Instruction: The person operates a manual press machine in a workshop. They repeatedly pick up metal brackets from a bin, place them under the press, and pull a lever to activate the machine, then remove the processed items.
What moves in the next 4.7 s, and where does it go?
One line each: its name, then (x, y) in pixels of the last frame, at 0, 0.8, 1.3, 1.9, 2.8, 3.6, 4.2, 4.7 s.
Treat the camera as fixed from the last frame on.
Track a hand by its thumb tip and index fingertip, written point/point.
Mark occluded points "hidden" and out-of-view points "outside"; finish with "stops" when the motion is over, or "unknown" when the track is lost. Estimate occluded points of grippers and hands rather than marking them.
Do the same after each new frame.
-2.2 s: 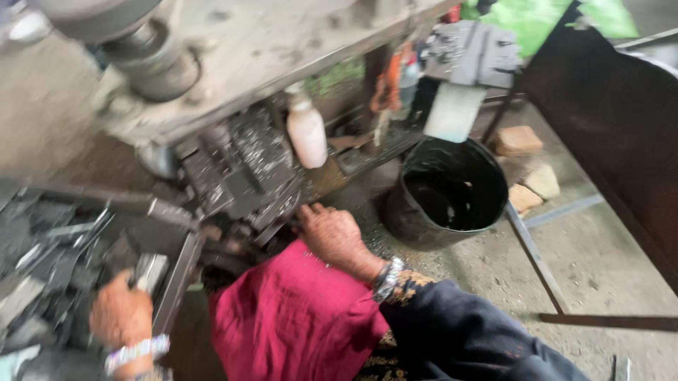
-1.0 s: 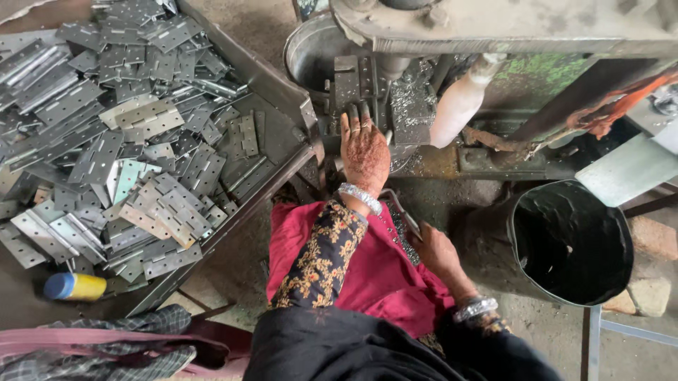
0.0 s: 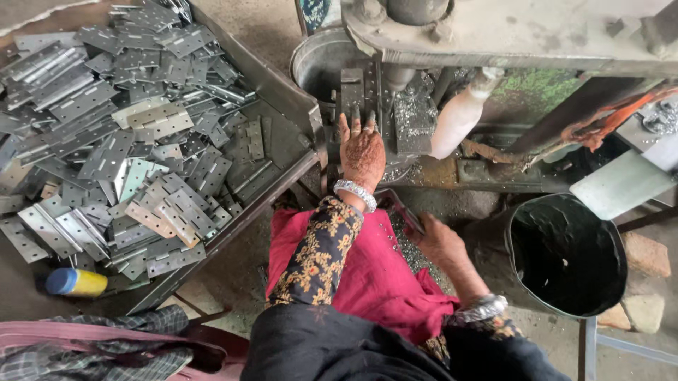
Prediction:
bent metal press lever: (409, 217) (407, 225) (405, 199) (407, 201) (408, 209) (410, 216) (400, 193) (400, 193)
steel hinge: hidden hidden (386, 133) (378, 125) (379, 117) (378, 99) hidden hidden
left hand: (376, 142)/(372, 133) (378, 118)/(373, 113) (392, 142)/(387, 131) (393, 144)/(374, 131) (388, 142)/(378, 134) (382, 127)/(376, 115) (304, 137)/(298, 137) (265, 142)/(267, 144)
right hand: (406, 231)/(419, 220) (405, 242)/(419, 228) (413, 197)/(424, 177) (410, 203)/(425, 185) (411, 222)/(430, 210) (412, 232)/(431, 201) (416, 190)/(427, 177) (415, 184)/(426, 174)

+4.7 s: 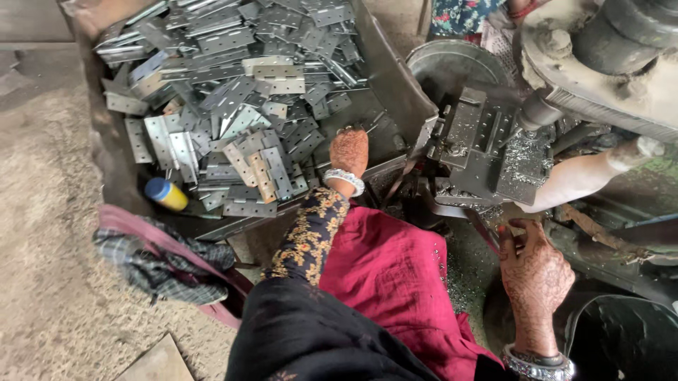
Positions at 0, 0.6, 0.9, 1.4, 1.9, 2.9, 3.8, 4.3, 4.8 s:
bent metal press lever: (482, 230) (483, 231) (490, 236) (476, 261) (480, 246) (480, 249) (472, 256) (473, 266) (470, 263)
steel hinge: (355, 131) (426, 160) (490, 141) (497, 128) (498, 128) (497, 125) (493, 134) (497, 123) (497, 122)
left hand: (361, 133)/(361, 136) (414, 158)/(414, 148) (475, 197)/(466, 187) (486, 190)/(470, 171) (482, 202)/(471, 180) (481, 178)/(475, 164) (482, 166)/(478, 148) (488, 156)/(483, 140) (489, 152)/(487, 138)
right hand: (501, 231)/(516, 225) (495, 230)/(513, 229) (494, 234)/(512, 231) (465, 270)/(489, 256) (471, 262)/(493, 246) (470, 267)/(495, 257) (472, 264)/(488, 260) (467, 277)/(491, 266) (462, 275)/(479, 272)

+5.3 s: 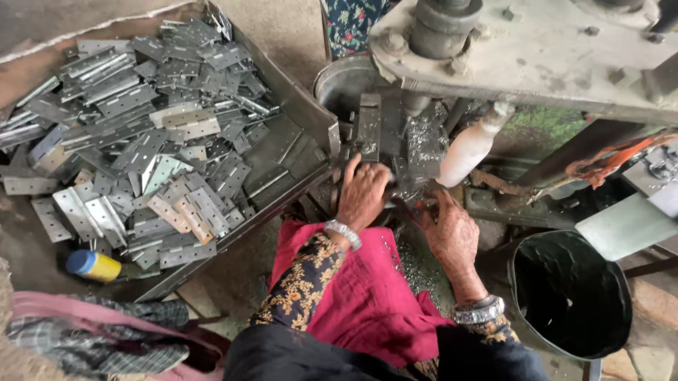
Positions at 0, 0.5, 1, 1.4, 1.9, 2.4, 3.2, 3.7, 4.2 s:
bent metal press lever: (411, 212) (413, 219) (415, 244) (419, 232) (414, 243) (416, 249) (413, 214) stops
steel hinge: (388, 182) (396, 166) (394, 141) (398, 134) (396, 125) (397, 117) hidden hidden hidden
steel hinge: (290, 146) (290, 146) (290, 146) (290, 146) (290, 146) (290, 146) (288, 139) (303, 156) (394, 128)
left hand: (389, 184)/(388, 173) (399, 181)/(384, 166) (406, 160)/(390, 145) (404, 159)/(392, 149) (401, 151)/(394, 139) (399, 147)/(391, 134) (295, 150)/(287, 145) (304, 158)/(303, 156) (402, 187)/(387, 170)
right hand: (422, 212)/(436, 191) (421, 213)/(433, 203) (418, 255)/(432, 245) (423, 244)/(439, 237) (417, 249)/(431, 245) (415, 259)/(431, 254) (424, 208)/(435, 196) (421, 207)/(434, 195) (416, 210)/(432, 199)

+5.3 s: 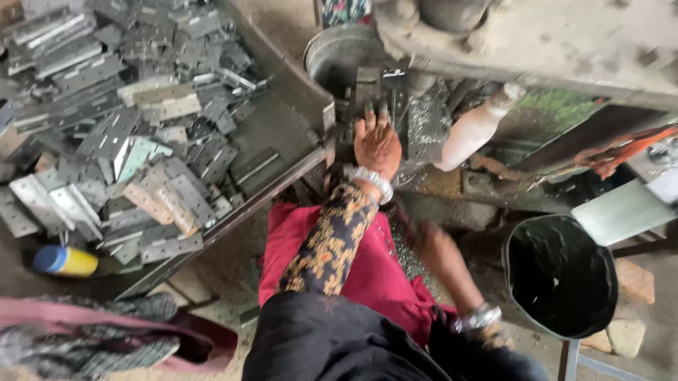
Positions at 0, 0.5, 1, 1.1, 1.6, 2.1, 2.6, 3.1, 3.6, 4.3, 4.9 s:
bent metal press lever: (406, 224) (408, 231) (408, 199) (413, 200) (411, 202) (413, 220) (411, 216) (407, 224) (410, 230) (408, 201) (406, 195)
steel hinge: hidden hidden (387, 158) (408, 128) (394, 138) (393, 128) (393, 120) (394, 101) (395, 94) hidden hidden
steel hinge: (256, 169) (256, 169) (256, 169) (256, 169) (256, 169) (256, 169) (256, 169) (256, 169) (256, 169) (275, 149) (274, 132)
left hand: (394, 132)/(387, 115) (395, 121)/(391, 111) (387, 170)/(392, 163) (408, 145)/(412, 132) (406, 155)/(389, 127) (400, 153)/(385, 137) (399, 144)/(392, 146) (394, 134)/(386, 128) (401, 129)/(391, 121) (291, 149)/(273, 136) (286, 141)/(284, 136)
right hand: (405, 230)/(416, 223) (406, 246)/(423, 234) (421, 198)/(431, 174) (422, 198)/(433, 177) (417, 199)/(430, 184) (412, 236)/(428, 222) (411, 228)/(426, 222) (410, 230)/(423, 222) (409, 242)/(423, 235) (420, 200)/(432, 182) (419, 200)/(426, 183)

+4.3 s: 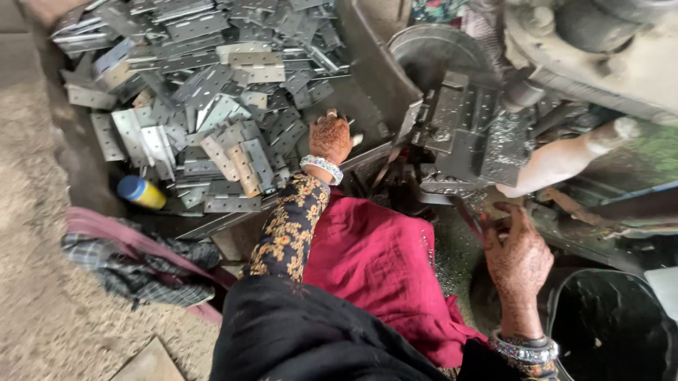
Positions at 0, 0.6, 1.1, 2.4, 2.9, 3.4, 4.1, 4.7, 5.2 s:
bent metal press lever: (468, 219) (468, 213) (471, 220) (459, 237) (456, 242) (454, 247) (454, 251) (474, 218) (475, 224)
steel hinge: (344, 135) (350, 119) (477, 116) (476, 99) (480, 114) (479, 106) (479, 104) hidden hidden
left hand: (357, 138)/(343, 122) (356, 129)/(355, 125) (473, 178)/(456, 154) (464, 156)/(462, 142) (459, 158)/(459, 142) (458, 160)/(458, 147) (470, 133)/(466, 120) (458, 164)/(471, 150) (461, 178)/(455, 154)
right hand: (483, 221)/(500, 206) (480, 221)/(492, 205) (466, 220)/(484, 210) (451, 246)/(465, 246) (449, 260)/(467, 260) (447, 261)/(465, 262) (448, 261)/(461, 259) (491, 206)/(508, 196) (496, 214)/(506, 208)

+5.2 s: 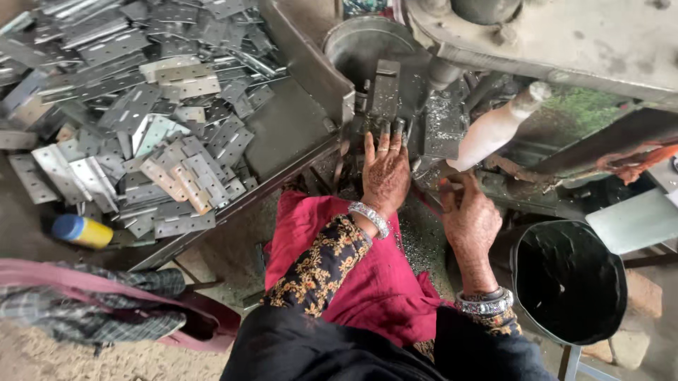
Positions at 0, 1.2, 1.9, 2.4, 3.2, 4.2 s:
bent metal press lever: (427, 201) (417, 219) (420, 223) (428, 205) (421, 195) (421, 210)
steel hinge: (406, 143) (408, 106) (412, 87) hidden hidden hidden
steel hinge: hidden hidden hidden (228, 128) (313, 130) (412, 102)
left hand: (409, 159)/(400, 138) (409, 137)/(405, 125) (418, 115)/(413, 102) (191, 146)/(187, 134) (302, 127)/(304, 128) (419, 154)/(400, 143)
right hand: (444, 188)/(453, 181) (415, 237)/(434, 233) (422, 240)/(435, 230) (443, 184)/(457, 180) (434, 200)/(444, 189) (420, 221)/(437, 199)

